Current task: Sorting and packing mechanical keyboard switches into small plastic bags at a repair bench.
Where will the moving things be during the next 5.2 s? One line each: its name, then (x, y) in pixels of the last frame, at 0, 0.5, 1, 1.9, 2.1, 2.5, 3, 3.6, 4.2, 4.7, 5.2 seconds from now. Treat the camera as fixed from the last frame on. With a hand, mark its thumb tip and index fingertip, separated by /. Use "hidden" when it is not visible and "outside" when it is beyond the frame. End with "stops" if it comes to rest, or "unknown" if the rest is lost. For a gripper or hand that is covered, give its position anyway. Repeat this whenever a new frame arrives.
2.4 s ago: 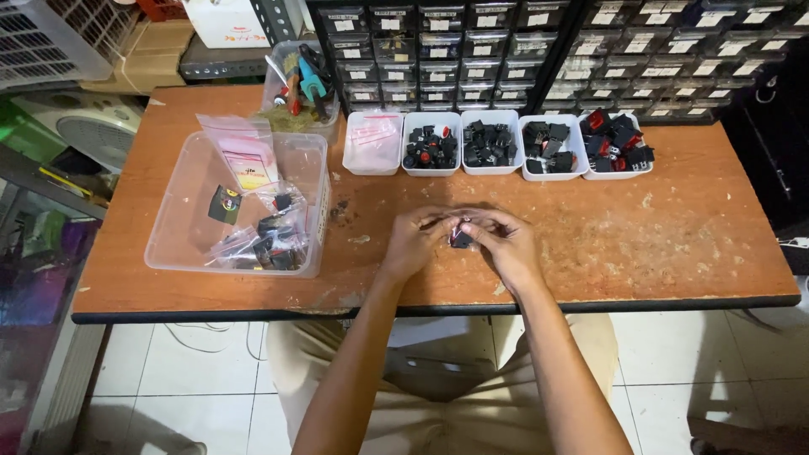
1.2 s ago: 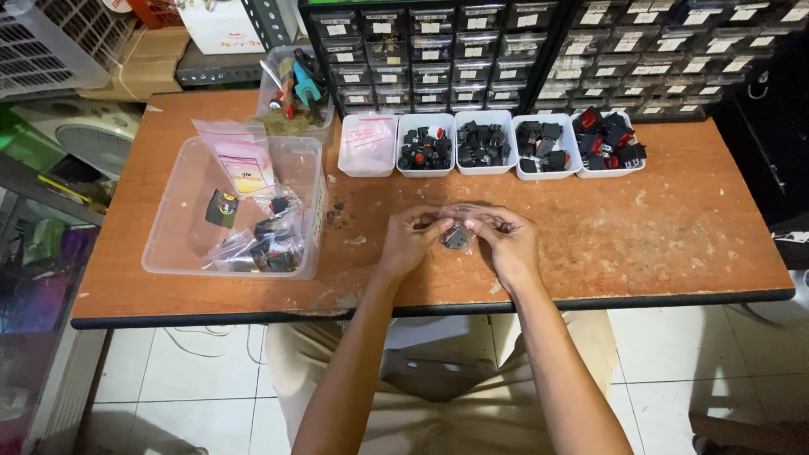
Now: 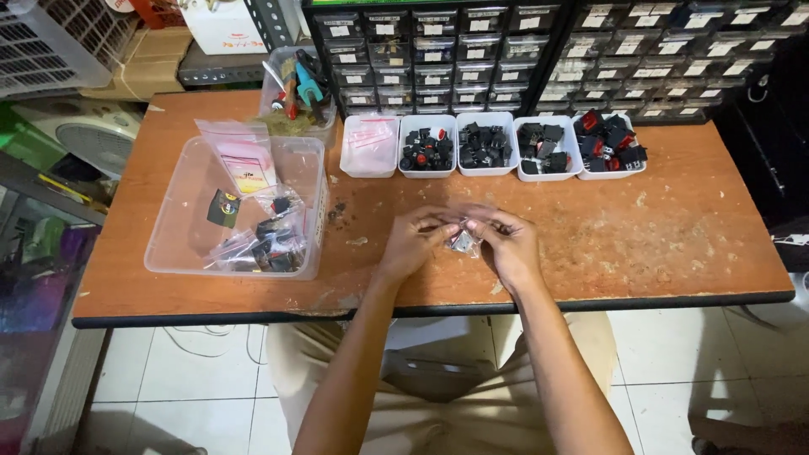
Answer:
small clear zip bag with a black and red switch: (464, 238) (463, 238) (467, 238) (461, 240) (463, 239) (460, 240) (456, 242) (454, 241) (459, 233) (379, 212) (223, 222)
left hand: (459, 228)/(453, 209) (456, 228)/(454, 210) (462, 229)/(459, 211) (450, 213)/(454, 205) (455, 217)/(458, 207) (450, 215)/(453, 208) (454, 217)/(457, 212) (451, 214)/(453, 212) (457, 229)/(443, 197) (374, 197)/(365, 180) (195, 213)/(192, 191)
right hand: (464, 220)/(468, 207) (461, 219)/(464, 207) (471, 216)/(474, 205) (471, 219)/(472, 208) (457, 232)/(466, 207) (473, 217)/(470, 207) (463, 220)/(462, 211) (465, 219)/(465, 214) (474, 213)/(470, 210) (439, 224)/(438, 213) (450, 228)/(448, 218)

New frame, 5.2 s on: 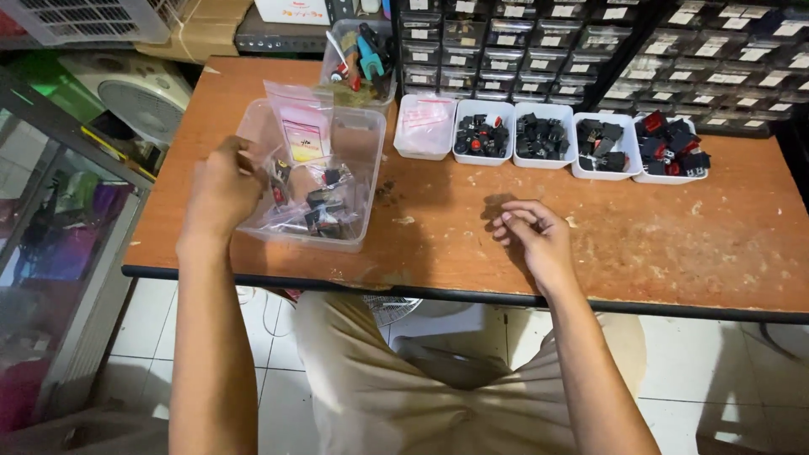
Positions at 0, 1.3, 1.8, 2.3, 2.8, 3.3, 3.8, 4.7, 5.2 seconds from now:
small clear zip bag: hidden (431, 123) (499, 144) (507, 188) (517, 194) (515, 191) (524, 191) (532, 183) (522, 193)
left hand: (255, 174)/(254, 152) (409, 145)/(416, 131) (483, 147)/(487, 115) (524, 182)/(502, 165) (527, 192)/(523, 183) (517, 191)/(519, 186) (530, 192)/(525, 185) (522, 208)/(515, 197) (518, 200)/(508, 184)
right hand: (504, 216)/(502, 206) (437, 132)/(433, 132) (549, 128)/(546, 125) (508, 200)/(519, 184) (516, 202)/(525, 199) (516, 202)/(524, 197) (520, 200)/(522, 192) (532, 201)/(533, 193) (528, 201)/(532, 199)

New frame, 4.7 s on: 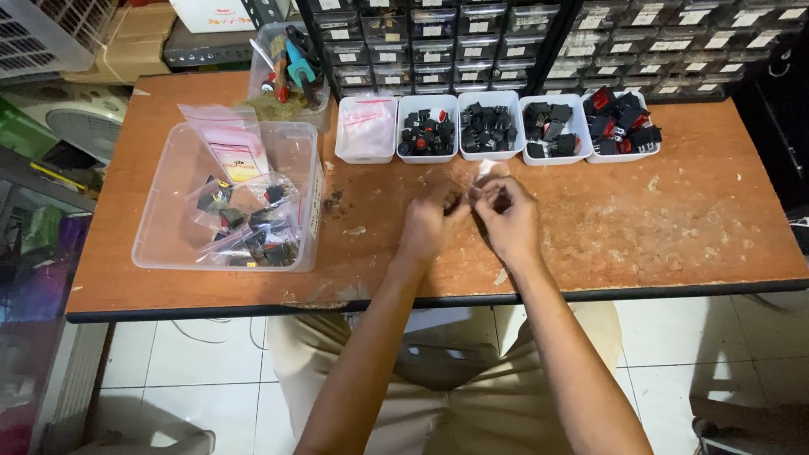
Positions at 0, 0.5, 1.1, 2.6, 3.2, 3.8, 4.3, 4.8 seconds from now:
small clear zip bag: (478, 181) (467, 192) (465, 194) (473, 188) (449, 186) (451, 195) (458, 191) (466, 191)
left hand: (471, 207)/(464, 196) (465, 199)/(453, 184) (462, 192)/(458, 190) (442, 181)/(429, 163) (415, 183)/(416, 175) (442, 193)/(441, 184) (451, 196)/(451, 171) (476, 209)/(466, 168)
right hand: (479, 199)/(479, 191) (474, 201)/(476, 198) (480, 204)/(471, 206) (479, 211)/(476, 178) (470, 205)/(466, 192) (469, 209)/(462, 201) (466, 217)/(462, 206) (483, 200)/(477, 201)

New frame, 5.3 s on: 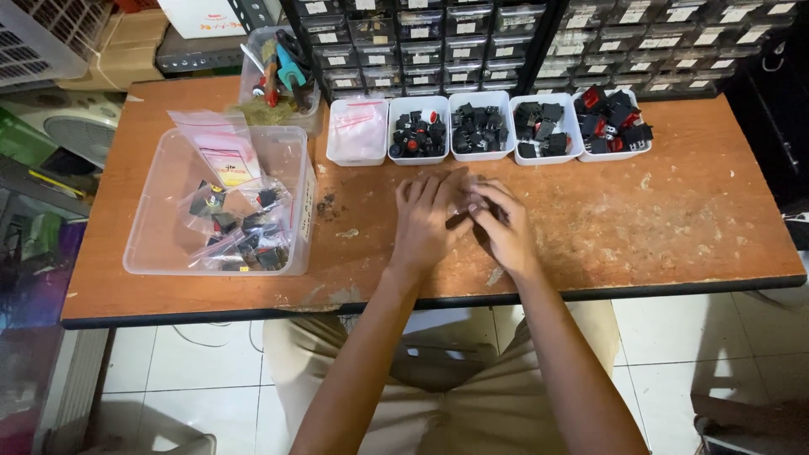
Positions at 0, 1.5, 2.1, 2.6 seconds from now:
small clear zip bag: (465, 193) (450, 187) (456, 193) (455, 192)
left hand: (473, 215)/(461, 178) (465, 199)/(440, 162) (476, 213)/(463, 175) (473, 207)/(458, 175)
right hand: (470, 208)/(467, 193) (488, 186)/(499, 173) (484, 190)/(504, 174) (474, 199)/(486, 183)

